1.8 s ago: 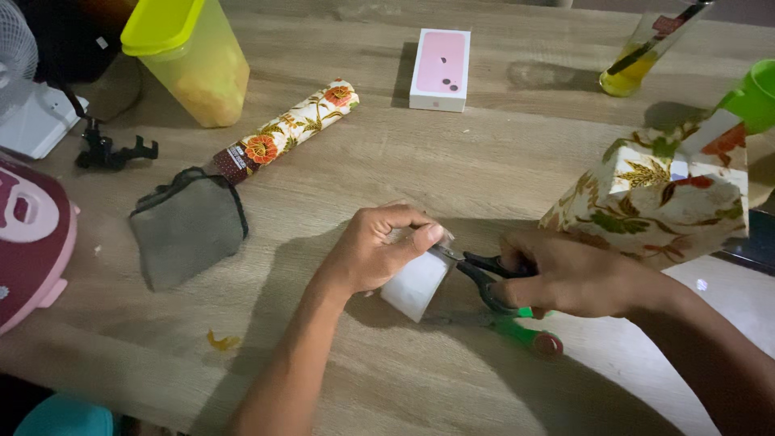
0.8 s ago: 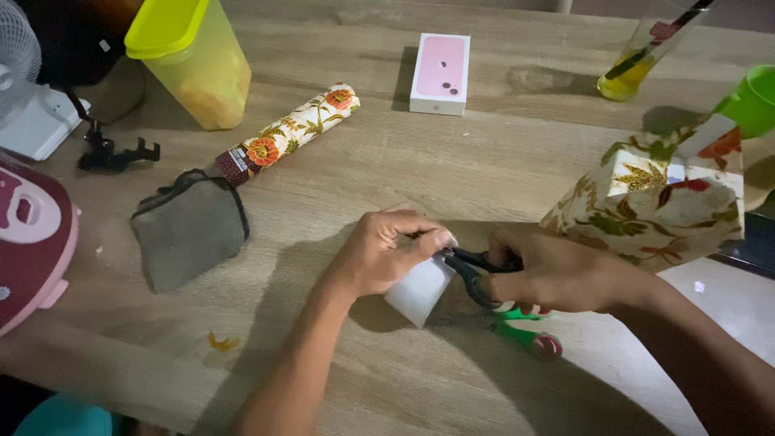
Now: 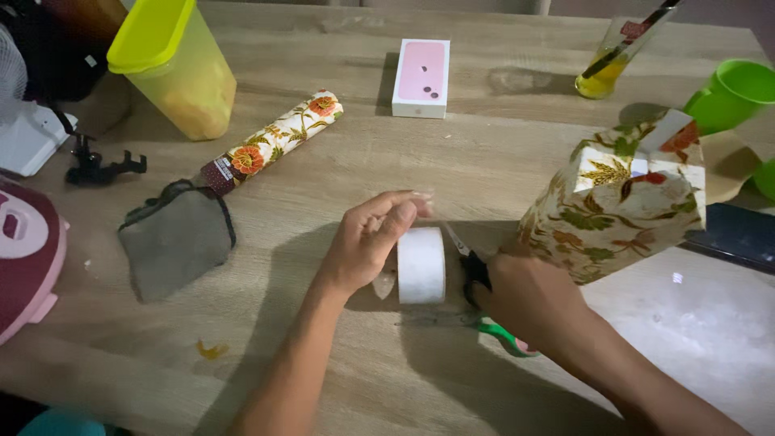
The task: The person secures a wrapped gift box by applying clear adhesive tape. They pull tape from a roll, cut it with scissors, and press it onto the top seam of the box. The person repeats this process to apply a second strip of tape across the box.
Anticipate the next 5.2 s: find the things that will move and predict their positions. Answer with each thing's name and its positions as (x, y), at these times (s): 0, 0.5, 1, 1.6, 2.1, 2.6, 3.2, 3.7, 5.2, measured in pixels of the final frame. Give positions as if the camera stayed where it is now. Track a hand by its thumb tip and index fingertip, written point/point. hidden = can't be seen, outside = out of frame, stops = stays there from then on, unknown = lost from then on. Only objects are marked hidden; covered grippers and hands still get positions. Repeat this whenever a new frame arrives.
black-handled scissors: (470, 264) (476, 222) stops
floral wrapped gift box: (618, 200) (618, 200) (618, 200) (618, 200) (618, 200) (616, 192) (616, 200) (622, 214) (618, 216)
strip of clear tape: (424, 200) (445, 205) (485, 217) (512, 230) (556, 242) (745, 108) outside (761, 123) (727, 110)
left hand: (408, 211)/(429, 199) (378, 183)/(444, 206) (446, 213)/(487, 227) (434, 180)/(505, 238) (488, 172)/(526, 240) (676, 235)/(623, 125) (692, 250)/(600, 97) (669, 281)/(672, 152) (696, 268)/(692, 173)
right hand: (473, 283)/(503, 298) (474, 252)/(484, 241) (496, 246)/(497, 213) (523, 244)/(523, 232) (557, 266)/(573, 254) (774, 133)/(764, 115) (714, 223)/outside (711, 238)/(768, 142) (682, 174)/(721, 112)

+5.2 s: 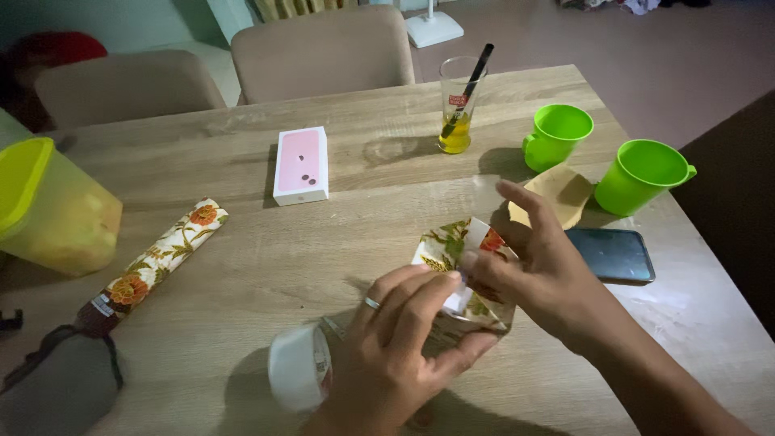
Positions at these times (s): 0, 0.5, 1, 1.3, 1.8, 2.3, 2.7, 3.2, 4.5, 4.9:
floral wrapped gift box: (465, 281) (468, 297) (466, 293) (467, 296) (470, 298) (472, 297) (469, 297) (465, 295) (474, 293) (467, 293)
strip of clear tape: (496, 191) (496, 195) (481, 194) (478, 202) (476, 203) (478, 203) (475, 200) (499, 170) (514, 208) (532, 176)
left hand: (494, 345)/(448, 277) (424, 287)/(412, 249) (450, 267)/(453, 260) (461, 273)/(457, 267) (459, 279)/(459, 264) (460, 302)/(455, 272) (445, 274)/(459, 267) (443, 258)/(450, 248) (456, 307)/(438, 264) (454, 305)/(435, 262)
right hand: (473, 255)/(502, 186) (494, 264)/(513, 196) (493, 275)/(501, 201) (488, 267)/(495, 208) (492, 271)/(493, 209) (493, 269)/(501, 211) (487, 278)/(495, 211) (492, 263)/(516, 172) (499, 307)/(532, 207) (499, 300)/(549, 182)

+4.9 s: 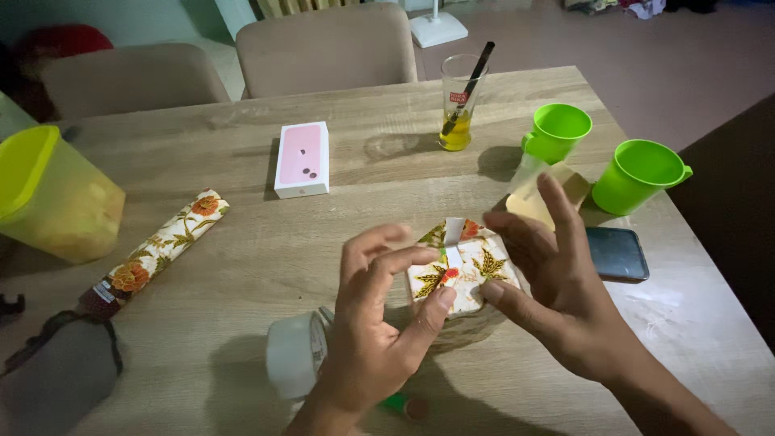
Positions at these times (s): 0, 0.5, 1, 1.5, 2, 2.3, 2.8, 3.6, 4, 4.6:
strip of clear tape: (528, 173) (518, 172) (517, 170) (546, 185) (514, 234) (467, 254) (465, 255) (458, 251) (465, 267) (465, 266)
left hand: (449, 296)/(431, 254) (444, 283)/(412, 219) (446, 277)/(421, 221) (448, 271)/(427, 224) (446, 272)/(424, 222) (448, 272)/(427, 224) (444, 273)/(429, 228) (440, 286)/(415, 278) (439, 276)/(417, 268) (447, 311)/(450, 296)
right hand: (493, 293)/(545, 180) (488, 281)/(540, 181) (490, 271)/(539, 181) (550, 226)/(552, 194) (539, 246)/(530, 228) (491, 268)/(472, 255) (479, 266)/(497, 265) (476, 274)/(460, 207) (483, 299)/(465, 249) (480, 298)/(459, 247)

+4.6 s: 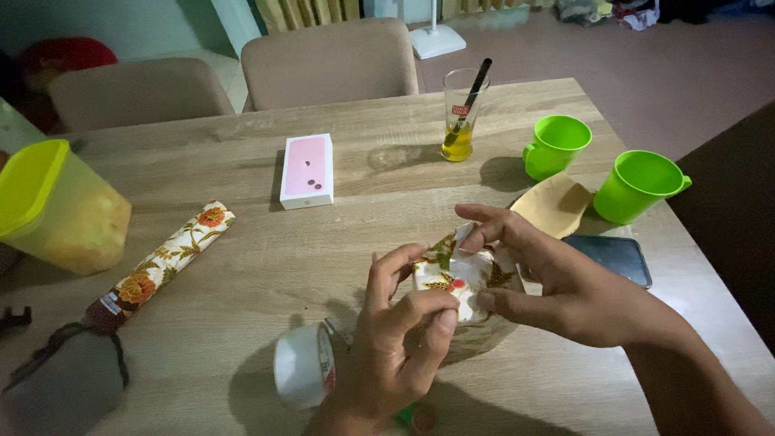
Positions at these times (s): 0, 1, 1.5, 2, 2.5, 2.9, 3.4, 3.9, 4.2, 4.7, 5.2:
left hand: (452, 317)/(455, 302) (443, 324)/(451, 310) (443, 325)/(451, 310) (444, 322)/(450, 307) (442, 324)/(451, 308) (442, 322)/(452, 309) (445, 321)/(452, 306) (446, 319)/(444, 283) (444, 321)/(451, 289) stops
right hand: (484, 304)/(462, 253) (475, 273)/(474, 281) (467, 286)/(463, 284) (470, 286)/(454, 223) (458, 281)/(440, 221) (460, 283)/(444, 222) (459, 288)/(459, 275) (460, 294)/(459, 282) (461, 290)/(459, 282) (465, 288)/(463, 280) (510, 251)/(499, 235)

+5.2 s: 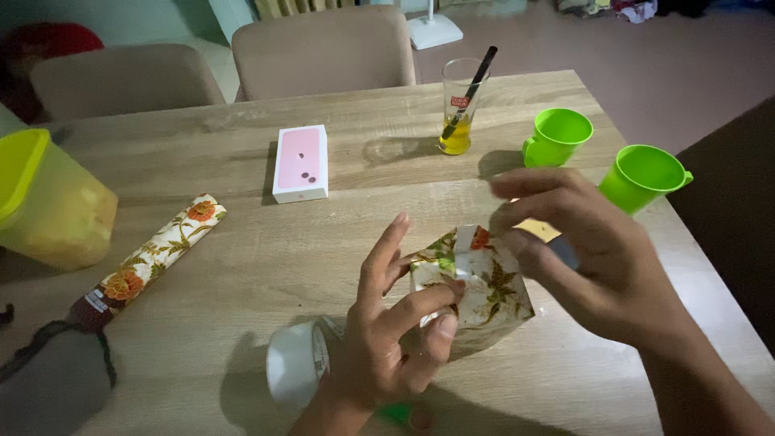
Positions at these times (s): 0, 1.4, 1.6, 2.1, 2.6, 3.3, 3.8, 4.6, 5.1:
left hand: (443, 316)/(453, 293) (456, 291)/(400, 211) (458, 284)/(400, 209) (458, 278)/(427, 214) (455, 279)/(414, 202) (462, 262)/(406, 189) (455, 259)/(408, 198) (445, 261)/(417, 215) (442, 250)/(430, 212)
right hand: (514, 249)/(503, 233) (480, 286)/(475, 253) (474, 280)/(473, 255) (473, 272)/(480, 259) (477, 262)/(471, 256) (477, 257)/(473, 254) (473, 254)/(474, 259) (492, 249)/(471, 249) (480, 248)/(467, 246)

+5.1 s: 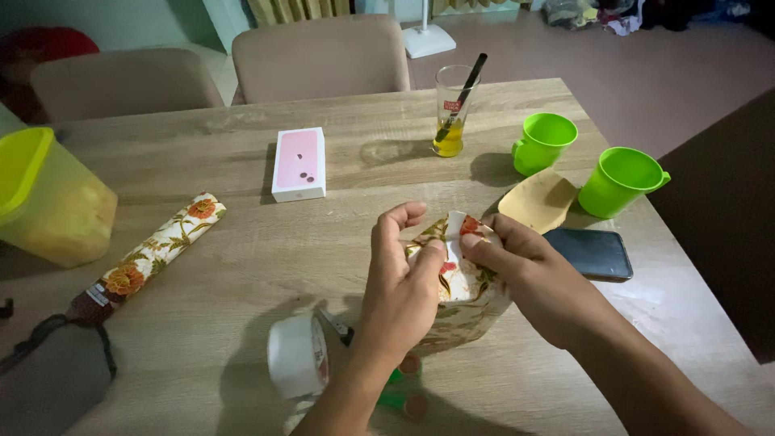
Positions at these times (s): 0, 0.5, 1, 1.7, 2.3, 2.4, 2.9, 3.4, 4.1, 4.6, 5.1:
roll of clear tape: (298, 356) (298, 356) (298, 356) (298, 356) (298, 356) (298, 356) (298, 356) (298, 356) (298, 356) (298, 356) (275, 328)
left hand: (433, 244)/(422, 209) (439, 250)/(425, 208) (437, 248)/(419, 208) (440, 241)/(421, 207) (433, 243)/(423, 213) (432, 241)/(426, 213) (445, 262)/(434, 219) (436, 254)/(440, 228) (425, 263)/(421, 232) (346, 370)/(313, 279) (270, 318)/(257, 275)
right hand: (469, 243)/(457, 241) (466, 245)/(476, 236) (460, 254)/(444, 240) (464, 256)/(447, 252) (473, 242)/(448, 232) (476, 239)/(451, 225) (474, 258)/(451, 230) (474, 242)/(452, 231) (485, 241)/(468, 223) (396, 369)/(392, 352) (323, 385)/(342, 309)

